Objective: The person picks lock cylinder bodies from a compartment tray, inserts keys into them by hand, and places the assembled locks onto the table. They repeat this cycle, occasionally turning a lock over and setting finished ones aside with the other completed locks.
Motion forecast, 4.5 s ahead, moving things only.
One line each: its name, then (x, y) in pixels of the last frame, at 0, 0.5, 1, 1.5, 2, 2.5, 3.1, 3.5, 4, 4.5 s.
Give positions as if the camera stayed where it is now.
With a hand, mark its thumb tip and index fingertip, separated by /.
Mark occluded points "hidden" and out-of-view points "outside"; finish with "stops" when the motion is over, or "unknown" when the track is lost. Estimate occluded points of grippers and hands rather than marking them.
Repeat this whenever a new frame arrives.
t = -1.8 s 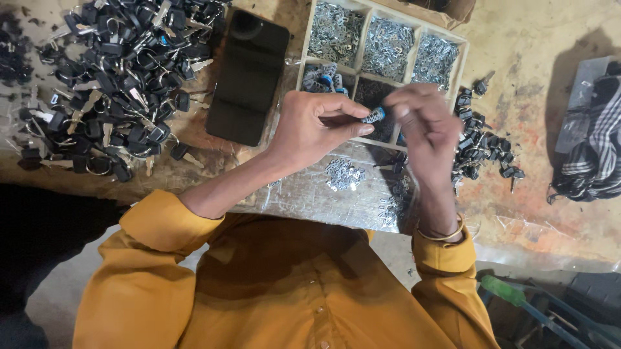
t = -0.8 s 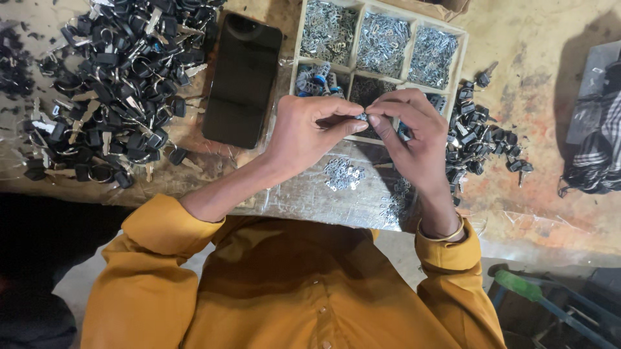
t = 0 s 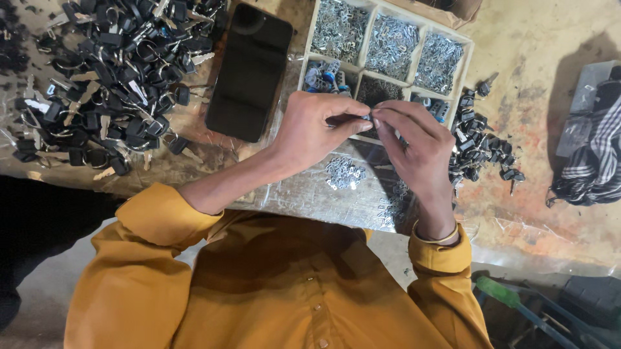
right hand: (377, 120)/(378, 112) (383, 114)/(388, 105) (385, 115)/(390, 107) (376, 119)/(375, 111) (376, 121)/(377, 112) (384, 117)/(386, 105) (385, 112)/(387, 106) (376, 116)/(380, 107) (375, 118)/(376, 110) (378, 125)/(376, 113)

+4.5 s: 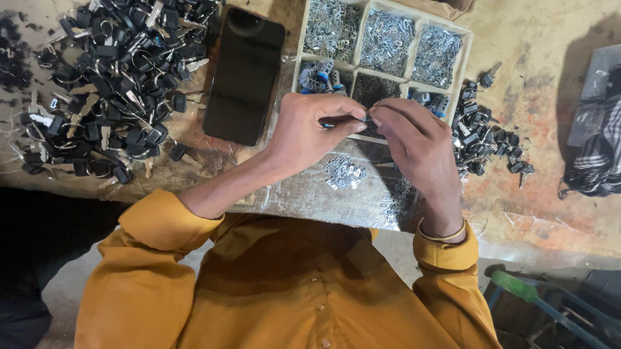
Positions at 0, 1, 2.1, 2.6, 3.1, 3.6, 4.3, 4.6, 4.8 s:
right hand: (379, 122)/(377, 111) (378, 123)/(374, 110) (377, 119)/(380, 113) (378, 115)/(381, 110) (377, 116)/(380, 113) (386, 115)/(383, 108) (385, 117)/(377, 107) (403, 112)/(390, 86) (406, 136)/(406, 123)

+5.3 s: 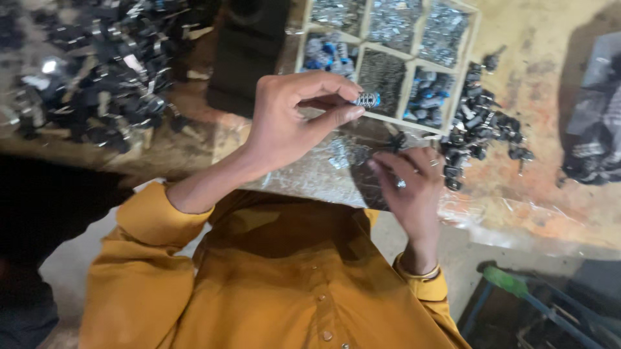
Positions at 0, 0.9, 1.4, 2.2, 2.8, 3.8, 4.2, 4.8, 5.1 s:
grey lock cylinder with blue end: (368, 99) (289, 185) (295, 189) (327, 191) (330, 191) (318, 188) (321, 185) (326, 186) (329, 186)
left hand: (353, 110)/(352, 96) (284, 195)/(280, 181) (291, 199)/(286, 186) (321, 202)/(320, 189) (323, 202)/(322, 190) (312, 199)/(310, 186) (316, 198)/(313, 185) (318, 197)/(316, 185) (321, 198)/(319, 186)
right hand: (372, 163)/(376, 154) (314, 202)/(322, 170) (313, 191)/(312, 181) (345, 199)/(346, 193) (342, 195)/(359, 182) (350, 207)/(347, 199) (340, 191)/(344, 187) (340, 195)/(353, 186) (338, 193)/(350, 184)

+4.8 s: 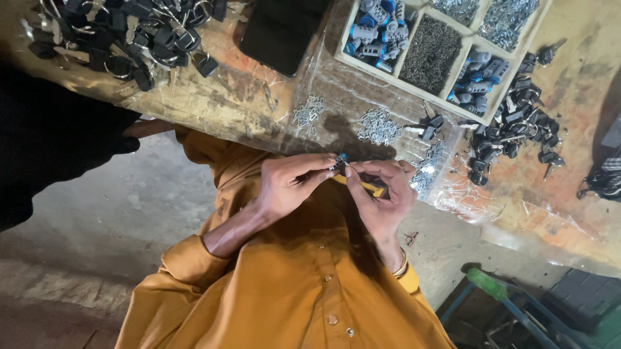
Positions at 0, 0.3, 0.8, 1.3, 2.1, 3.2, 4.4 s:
grey lock cylinder with blue end: (340, 162) (343, 163) (311, 158) (323, 158) (341, 166) (338, 163) (314, 152)
left hand: (330, 172)/(330, 159) (332, 173)/(333, 160) (307, 166)/(305, 154) (317, 168)/(314, 155) (324, 177)/(332, 168) (331, 174)/(331, 160) (309, 164)/(305, 151)
right hand: (352, 173)/(368, 166) (350, 171)/(365, 163) (322, 164)/(319, 145) (341, 177)/(341, 170) (343, 180)/(353, 172) (353, 180)/(356, 176) (335, 182)/(336, 175)

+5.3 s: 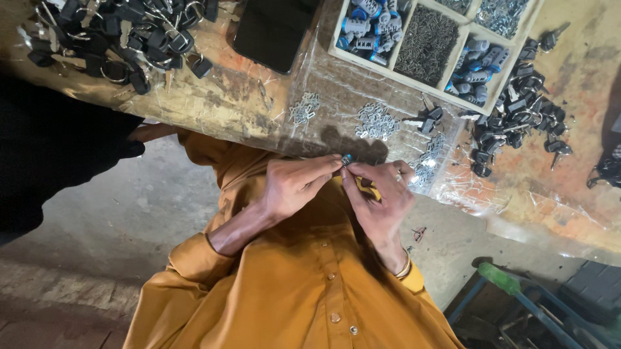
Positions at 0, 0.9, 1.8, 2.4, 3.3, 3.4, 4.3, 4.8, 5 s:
grey lock cylinder with blue end: (344, 161) (338, 157) (344, 183) (342, 166) (338, 177) (338, 176) (338, 182) stops
black-headed keys on a ring: (428, 120) (428, 120) (428, 120) (387, 178) (357, 186) (357, 183) (355, 189) (352, 191) (351, 192)
left hand: (330, 172)/(336, 162) (332, 169)/(330, 153) (342, 189)/(348, 176) (336, 168)/(319, 159) (333, 176)/(299, 168) (334, 178)/(303, 170) (332, 179)/(296, 170) (329, 182)/(293, 174) (328, 181)/(293, 175)
right hand: (347, 176)/(356, 167) (347, 172)/(349, 162) (372, 169)/(374, 156) (381, 183)/(395, 173) (348, 186)/(366, 189) (348, 185)/(368, 188) (350, 189)/(364, 193) (346, 192)/(361, 195) (345, 192)/(362, 196)

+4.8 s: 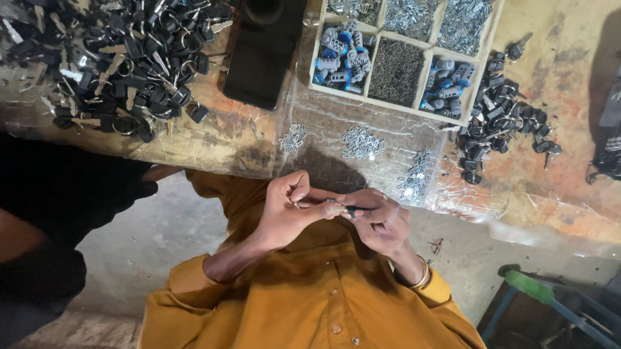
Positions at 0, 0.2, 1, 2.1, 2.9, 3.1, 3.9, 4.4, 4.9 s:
grey lock cylinder with blue end: (337, 205) (338, 206) (333, 184) (345, 173) (349, 174) (349, 173) (344, 172) (352, 190) (350, 195)
black-headed keys on a ring: (352, 210) (351, 212) (356, 186) (346, 175) (350, 176) (352, 174) (371, 183) (362, 202) (355, 208)
left hand: (331, 204)/(295, 199) (330, 202)/(296, 200) (329, 192)/(325, 181) (337, 188)/(339, 175) (343, 187)/(340, 176) (346, 187)/(343, 175) (344, 182)/(339, 172) (343, 194)/(330, 184) (342, 198)/(323, 198)
right hand: (349, 212)/(363, 213) (348, 212)/(364, 214) (354, 191)/(364, 184) (353, 180)/(354, 177) (358, 177)/(360, 173) (358, 178)/(363, 171) (375, 178)/(371, 170) (358, 196)/(358, 178) (356, 199)/(357, 185)

